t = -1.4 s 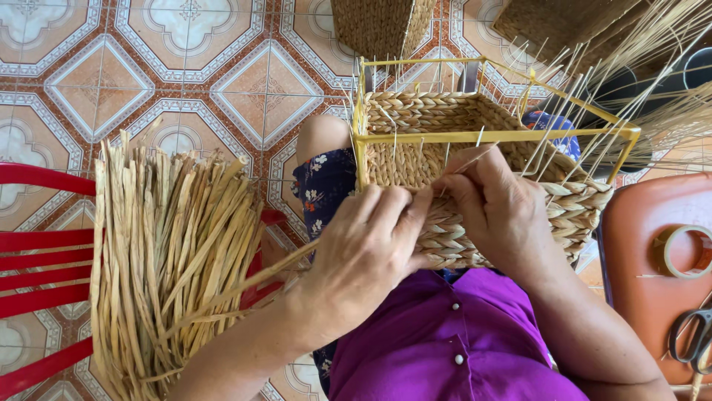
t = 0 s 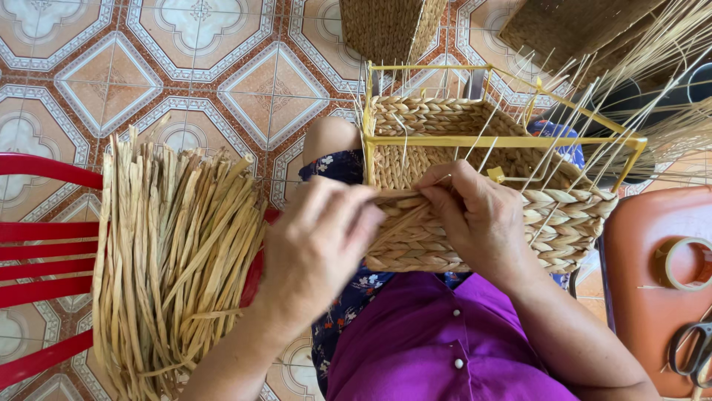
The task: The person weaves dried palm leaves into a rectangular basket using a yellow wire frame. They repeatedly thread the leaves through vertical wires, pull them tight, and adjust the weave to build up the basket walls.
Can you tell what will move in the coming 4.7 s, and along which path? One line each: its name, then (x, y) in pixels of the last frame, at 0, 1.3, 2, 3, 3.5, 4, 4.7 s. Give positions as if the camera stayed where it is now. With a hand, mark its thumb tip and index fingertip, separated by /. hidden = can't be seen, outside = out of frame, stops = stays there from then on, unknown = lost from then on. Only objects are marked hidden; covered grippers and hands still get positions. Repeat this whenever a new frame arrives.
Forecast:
woven basket with yellow wire frame: (489, 173) (491, 179) (484, 178) (487, 175) (446, 182) (459, 173) (461, 171)
dried palm leaf strand: (389, 217) (211, 186) (186, 272) (331, 300) (308, 308) stops
left hand: (383, 215)/(367, 188) (406, 219)/(407, 214) (359, 231)/(368, 188) (367, 176)/(381, 151) (327, 178)/(327, 187) (159, 217)/(149, 223) (137, 192)/(137, 182)
right hand: (428, 188)/(432, 180) (409, 183)/(409, 172) (396, 189)/(405, 177) (396, 207)/(377, 175) (411, 201)/(396, 185) (538, 205)/(528, 208) (489, 204)/(483, 191)

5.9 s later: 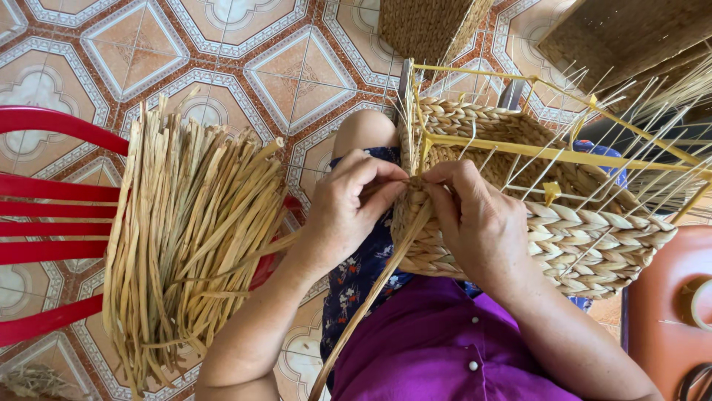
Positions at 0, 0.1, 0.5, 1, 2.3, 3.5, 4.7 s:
woven basket with yellow wire frame: (528, 187) (531, 185) (530, 187) (527, 184) (548, 184) (450, 147) (452, 146)
dried palm leaf strand: (373, 292) (373, 291) (374, 295) (361, 316) (534, 228) (469, 138) (477, 130)
dried palm leaf strand: (267, 250) (268, 236) (285, 224) (291, 208) (514, 257) (488, 203) (532, 173)
left hand: (406, 187)/(402, 175) (402, 178)/(397, 167) (408, 188)/(409, 175) (433, 280)/(400, 175) (336, 104)/(329, 86) (531, 168)/(537, 163) (529, 171)/(535, 163)
right hand: (432, 184)/(437, 176) (434, 181)/(442, 174) (436, 178)/(442, 171) (437, 194)/(438, 181) outside (566, 157)/(576, 147) (570, 162)/(567, 147)

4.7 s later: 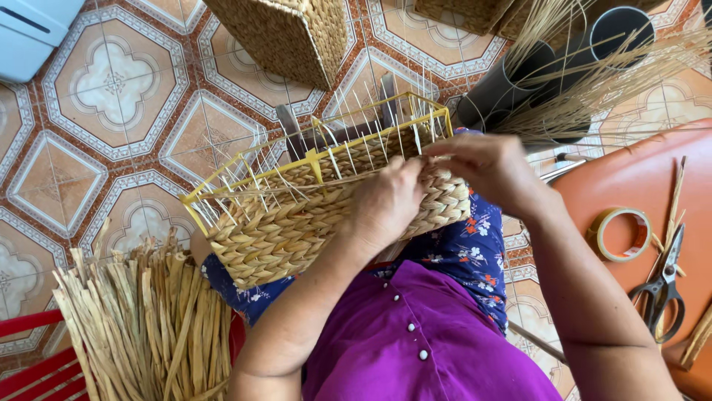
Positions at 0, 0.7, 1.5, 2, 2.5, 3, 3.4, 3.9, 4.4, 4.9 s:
dried palm leaf strand: (334, 184) (291, 120) (396, 180) (363, 265) (290, 270) (351, 81) (330, 174) (327, 188) (343, 173) (399, 153)
dried palm leaf strand: (417, 184) (417, 195) (277, 269) (339, 203) (405, 178) (310, 213) (408, 191) stops
left hand: (417, 178)/(422, 165) (415, 159)/(417, 168) (385, 191)/(378, 179) (271, 233)/(258, 214) (401, 195)/(402, 188) (401, 166)/(408, 157) (406, 183)/(399, 171) (409, 210)/(397, 200) (405, 191)/(400, 185) (416, 197)/(400, 164)
right hand: (441, 167)/(433, 152) (433, 159)/(436, 144) (424, 164)/(430, 156) (423, 161)/(432, 153) (425, 181)/(416, 155) (420, 161)/(422, 153) (414, 163)/(412, 162) (418, 161)/(421, 157) (424, 166)/(424, 165) (424, 169)/(424, 165)

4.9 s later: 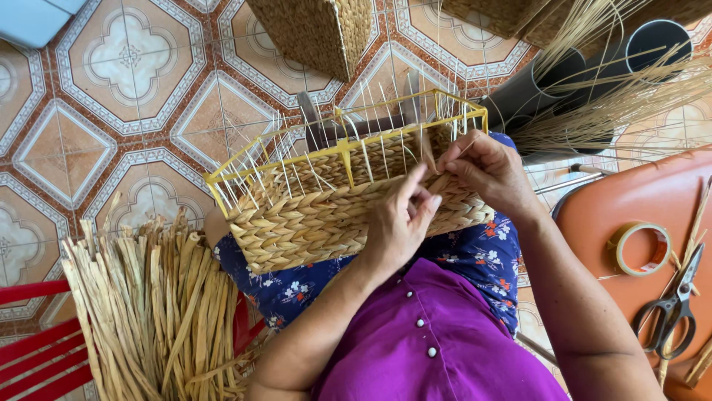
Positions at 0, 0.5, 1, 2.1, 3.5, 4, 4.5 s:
dried palm leaf strand: (425, 145) (353, 198) (350, 295) (341, 251) (374, 120) (320, 192) (378, 182)
dried palm leaf strand: (428, 187) (414, 206) (428, 171) (299, 199) (280, 277) (371, 230) (373, 191)
left hand: (439, 192)/(425, 156) (387, 202)/(393, 231) (411, 190)/(411, 170) (434, 189)/(433, 176) (405, 159)/(404, 156) (371, 184)/(368, 175) (371, 195)/(376, 184)
right hand: (449, 164)/(450, 160) (443, 153)/(450, 151) (443, 171)/(436, 148) (432, 159)/(421, 148) (422, 159)/(424, 152) (415, 163)/(415, 158) (403, 183)/(395, 163)

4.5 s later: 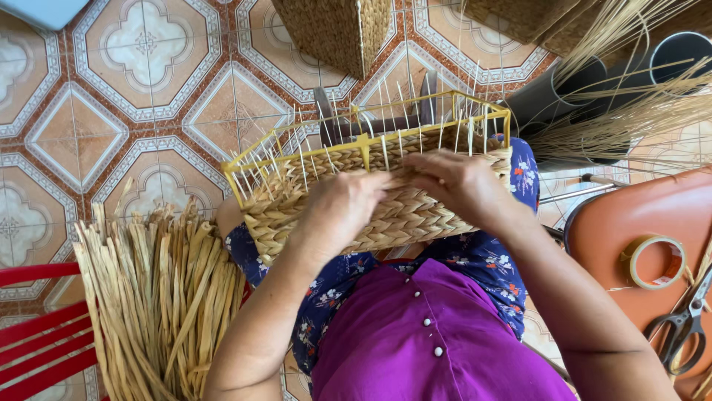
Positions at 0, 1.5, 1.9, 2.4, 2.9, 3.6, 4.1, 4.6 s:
dried palm leaf strand: (389, 178) (391, 177) (373, 155) (409, 136) (355, 190) (362, 174) (374, 233) (367, 237)
dried palm leaf strand: (384, 187) (272, 260) (272, 273) (266, 299) (352, 260) (242, 226) (265, 83) (443, 78)
left hand: (381, 191)/(386, 180) (374, 192)/(380, 173) (394, 187)/(378, 178) (404, 173)/(398, 171) (337, 194)/(330, 192) (366, 186)/(341, 185) (381, 193)/(376, 188) (368, 165)/(371, 165)
right hand: (415, 181)/(408, 160) (415, 153)/(414, 149) (397, 167)/(399, 156) (408, 163)/(408, 155) (397, 166)/(400, 159) (379, 173)/(380, 166) (394, 170)/(386, 157) (387, 188)/(381, 177)

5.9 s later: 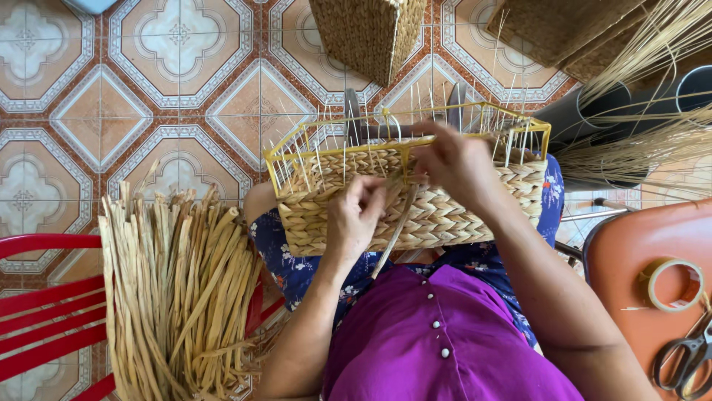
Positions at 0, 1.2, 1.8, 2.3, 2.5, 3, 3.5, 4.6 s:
woven basket with yellow wire frame: (409, 182) (442, 179) (436, 176) (441, 172) (441, 173) (442, 170) (448, 171) (450, 173)
dried palm leaf strand: (395, 234) (395, 234) (421, 190) (393, 156) (417, 160) (389, 181) hidden hidden
dried palm leaf strand: (395, 184) (326, 227) (309, 222) (284, 230) (417, 187) (376, 256) (379, 251) (379, 251)
left hand: (381, 187)/(381, 183) (348, 241)/(308, 199) (422, 193)/(428, 165) (420, 185)/(404, 184) (418, 180)/(419, 173) (387, 183)/(380, 177) (305, 199)/(300, 180) (140, 209)/(139, 211)
right hand: (421, 153)/(416, 133) (581, 160)/(575, 148) (500, 167)/(491, 152) (423, 172)/(426, 165) (436, 171)/(435, 162) (424, 178)/(424, 170) (463, 165)/(461, 150) (495, 185)/(488, 179)

